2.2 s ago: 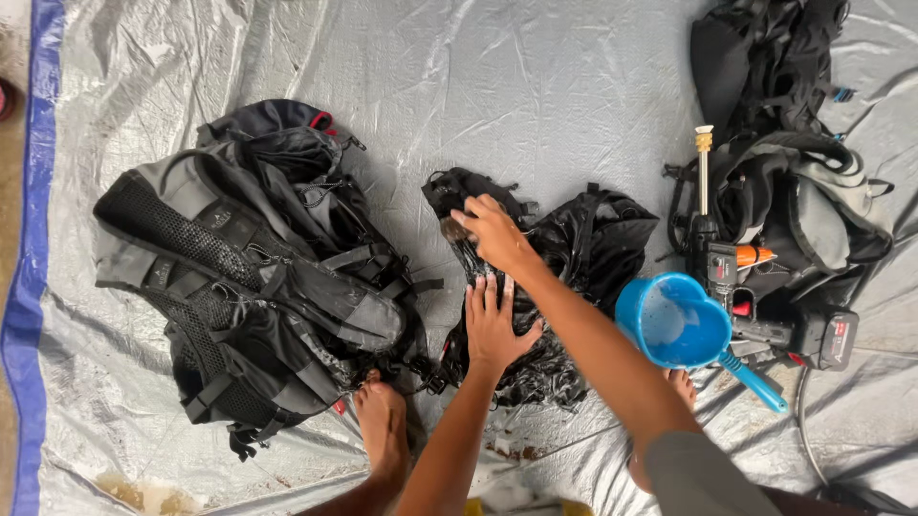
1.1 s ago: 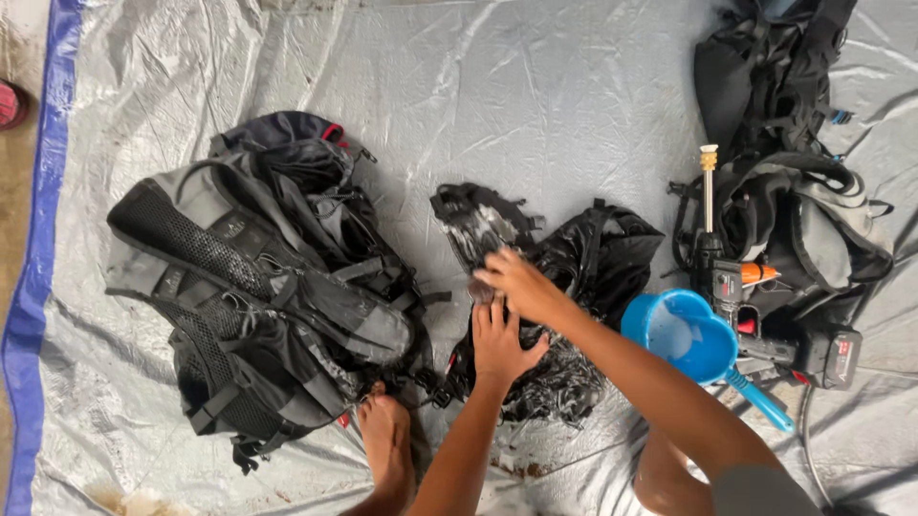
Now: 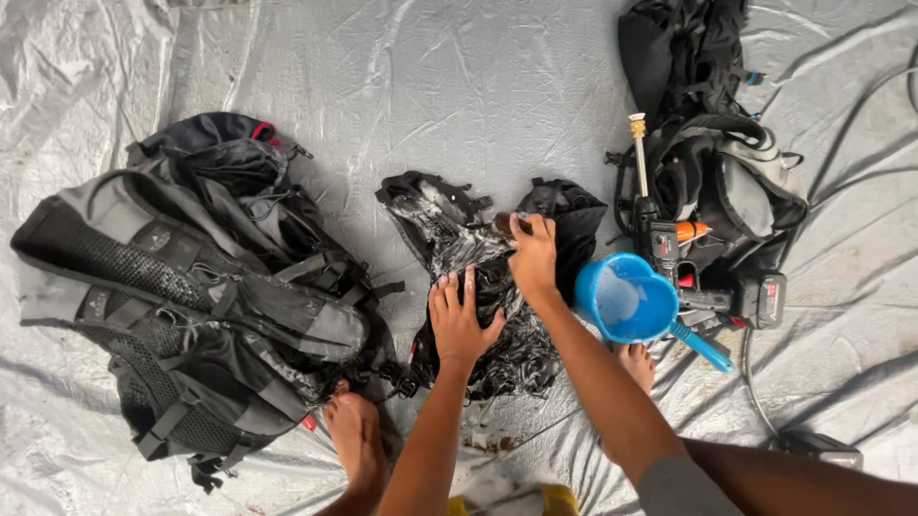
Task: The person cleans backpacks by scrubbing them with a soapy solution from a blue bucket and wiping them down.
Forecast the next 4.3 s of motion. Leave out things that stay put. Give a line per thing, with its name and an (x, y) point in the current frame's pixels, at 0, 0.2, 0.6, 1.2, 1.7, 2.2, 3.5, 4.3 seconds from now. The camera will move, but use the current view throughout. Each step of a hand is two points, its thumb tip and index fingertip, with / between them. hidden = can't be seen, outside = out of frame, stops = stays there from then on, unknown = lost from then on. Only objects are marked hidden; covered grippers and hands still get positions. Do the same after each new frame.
small brown scrub brush: (511, 225) (469, 262) (518, 232) (480, 255) (486, 257) (522, 244) (527, 236) (514, 258)
left hand: (504, 312)/(474, 271) (507, 313)/(474, 277) (493, 266)/(480, 258) (497, 283)/(482, 260) (508, 286)/(492, 256) (511, 287)/(493, 250) (516, 285)/(493, 252) (446, 305)/(466, 260)
right hand: (507, 237)/(507, 223) (475, 268)/(463, 255) (508, 249)/(515, 216) (481, 280)/(477, 251) (487, 281)/(480, 251) (509, 272)/(508, 227) (519, 261)/(520, 219) (499, 271)/(509, 233)

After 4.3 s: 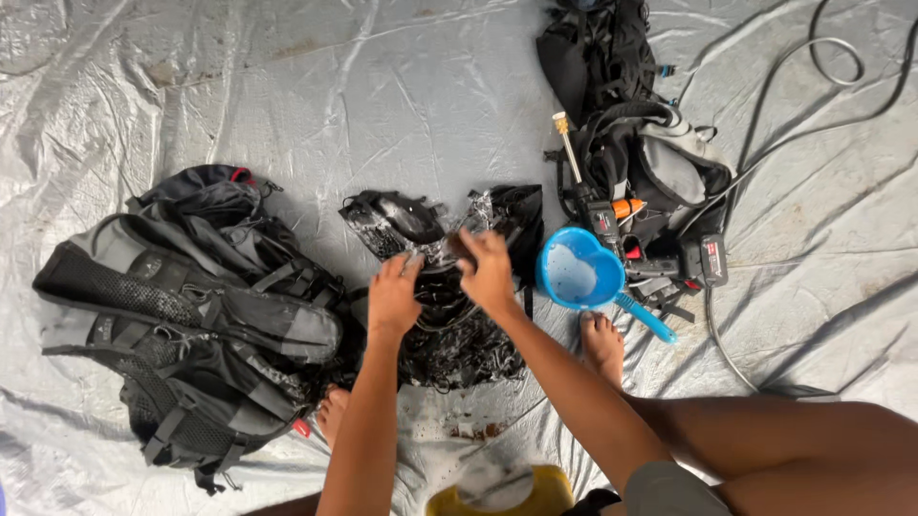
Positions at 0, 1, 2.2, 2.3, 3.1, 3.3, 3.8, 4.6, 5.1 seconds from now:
small black backpack: (452, 287) (443, 284) (442, 207) (411, 182) (432, 238) (433, 240) (434, 232) (453, 243) (465, 261)
small brown scrub brush: (463, 249) (470, 262) (569, 273) stops
left hand: (414, 303)/(426, 261) (438, 251)/(392, 237) (446, 218)/(436, 216) (453, 217)/(449, 208) (417, 264)/(380, 240) (424, 262)/(416, 262) (405, 261)/(377, 237) (404, 215)/(412, 201) (479, 262)/(457, 248)
right hand: (455, 266)/(457, 229) (465, 276)/(477, 250) (431, 257)/(425, 240) (441, 240)/(430, 226) (410, 301)/(445, 255) (416, 301)/(430, 291) (482, 281)/(511, 235) (461, 268)/(453, 264) (454, 196)/(438, 157)

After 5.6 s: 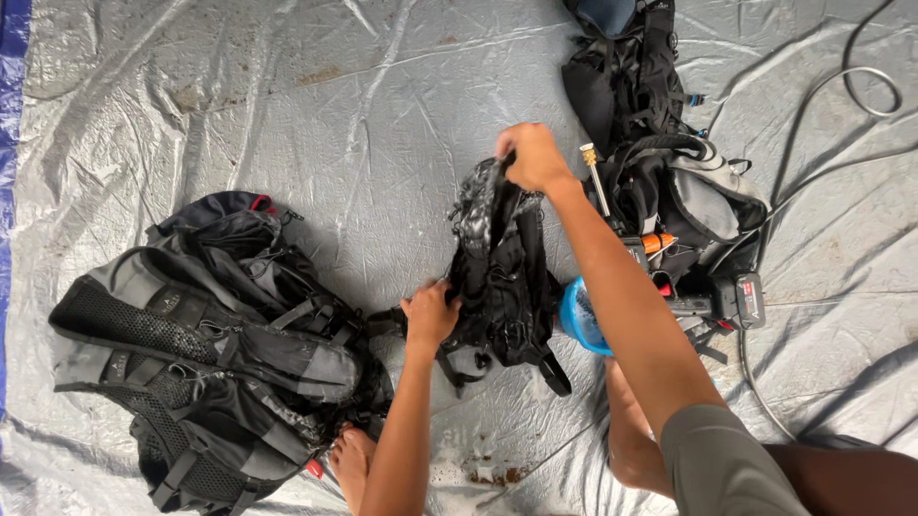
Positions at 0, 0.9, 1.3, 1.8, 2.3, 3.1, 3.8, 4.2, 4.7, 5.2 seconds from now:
small black backpack: (495, 272) (485, 303) (488, 294) (491, 298) (488, 298) (489, 295) (486, 295) (455, 295) (458, 300) (461, 300)
small brown scrub brush: (596, 310) (596, 310) (596, 310) (596, 310) (585, 298) (589, 299) (505, 286) (454, 284) (490, 275) (475, 260)
left hand: (466, 306)/(454, 295) (478, 312)/(451, 297) (453, 264)/(446, 266) (510, 287)/(504, 286) (507, 316)/(504, 291) (524, 344)/(506, 306) (513, 352)/(495, 302) (490, 347)/(458, 306) (481, 363)/(470, 314) (481, 364)/(470, 321)
right hand: (503, 174)/(489, 163) (497, 290)/(519, 274) (523, 311)/(539, 286) (512, 297)/(518, 290) (581, 327)/(589, 314) (594, 326)/(608, 302) (501, 295)/(490, 277) (459, 293)/(443, 262) (468, 301)/(476, 253) (455, 289)/(464, 249)

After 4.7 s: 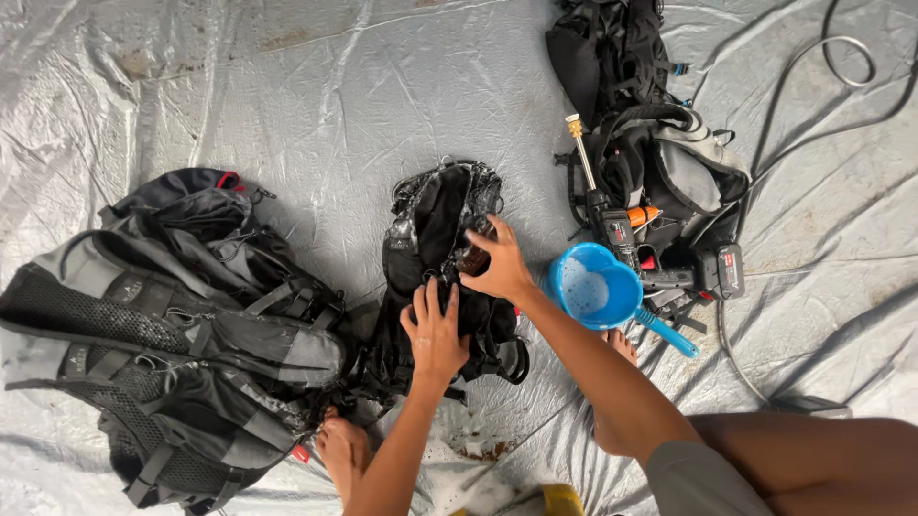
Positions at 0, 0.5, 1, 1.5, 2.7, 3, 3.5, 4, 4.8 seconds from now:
small brown scrub brush: (476, 254) (461, 238) (461, 267) (463, 218) (466, 244) (486, 236) (484, 240) (494, 212) (463, 209)
left hand: (468, 343)/(456, 293) (468, 344)/(456, 301) (468, 349)/(455, 305) (463, 348)/(457, 303) (467, 342)/(458, 306) (468, 345)/(458, 309) (465, 347)/(454, 308) (473, 327)/(476, 280) (474, 332)/(476, 288)
right hand: (454, 280)/(461, 231) (440, 269)/(449, 227) (452, 308)/(444, 270) (442, 245)/(447, 207) (456, 279)/(453, 243) (471, 269)/(470, 233) (483, 283)/(467, 239) (496, 248)/(469, 201) (455, 241)/(449, 204)

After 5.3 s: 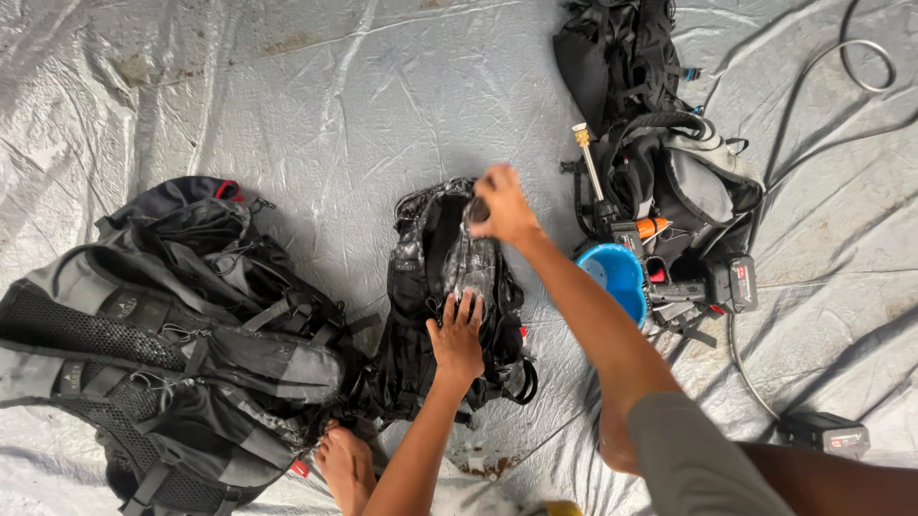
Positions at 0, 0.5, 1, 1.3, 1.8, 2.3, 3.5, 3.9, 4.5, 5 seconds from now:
small brown scrub brush: (478, 209) (478, 285) (480, 280) (486, 281) (460, 320) (458, 338) (473, 316) (489, 275) (501, 256) (495, 259)
left hand: (472, 350)/(485, 309) (471, 325)/(470, 309) (481, 330)/(475, 317) (473, 295)/(462, 292) (481, 266)/(481, 267) (480, 261)/(480, 261) (471, 283)/(459, 285) (476, 295)/(472, 298) (513, 309)/(476, 282) (450, 294)/(443, 259)
right hand: (465, 234)/(473, 197) (470, 303)/(467, 265) (484, 301)/(484, 261) (493, 299)/(492, 270) (471, 332)/(457, 315) (468, 345)/(440, 329) (482, 342)/(471, 306) (473, 285)/(502, 278) (487, 267)/(503, 260) (488, 277)/(507, 255)

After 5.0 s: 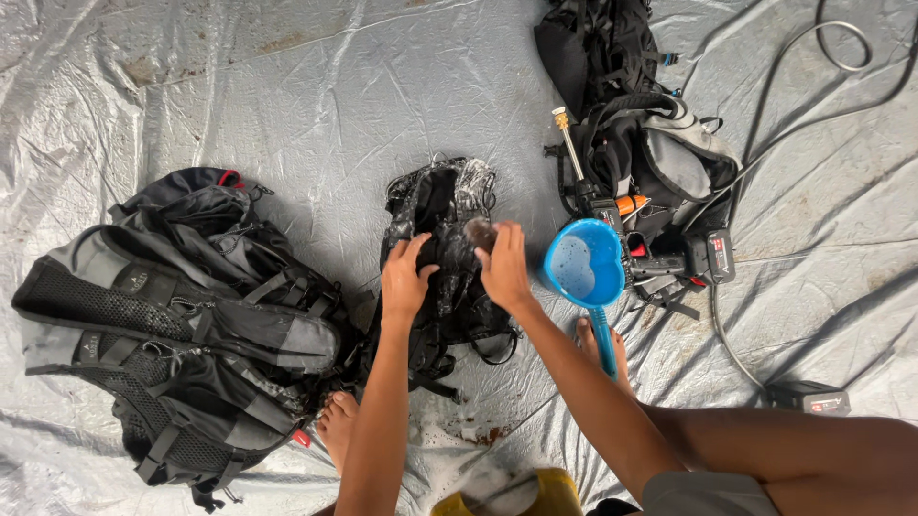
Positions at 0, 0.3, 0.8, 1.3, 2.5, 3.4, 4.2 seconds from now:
small black backpack: (442, 269) (445, 271) (443, 269) (442, 270) (450, 252) stops
small brown scrub brush: (480, 236) (456, 256) (437, 248) (432, 243) (443, 282) (452, 284) (502, 253)
left hand: (439, 271)/(431, 238) (451, 309)/(437, 268) (435, 320)/(424, 278) (436, 334)/(426, 271) (437, 307)/(431, 238) (448, 304)/(432, 238) (468, 299)/(446, 246)
right hand: (474, 254)/(492, 232) (457, 273)/(456, 243) (433, 269)/(437, 230) (421, 253)/(432, 222) (434, 296)/(426, 266) (445, 300)/(440, 272) (501, 262)/(506, 243)

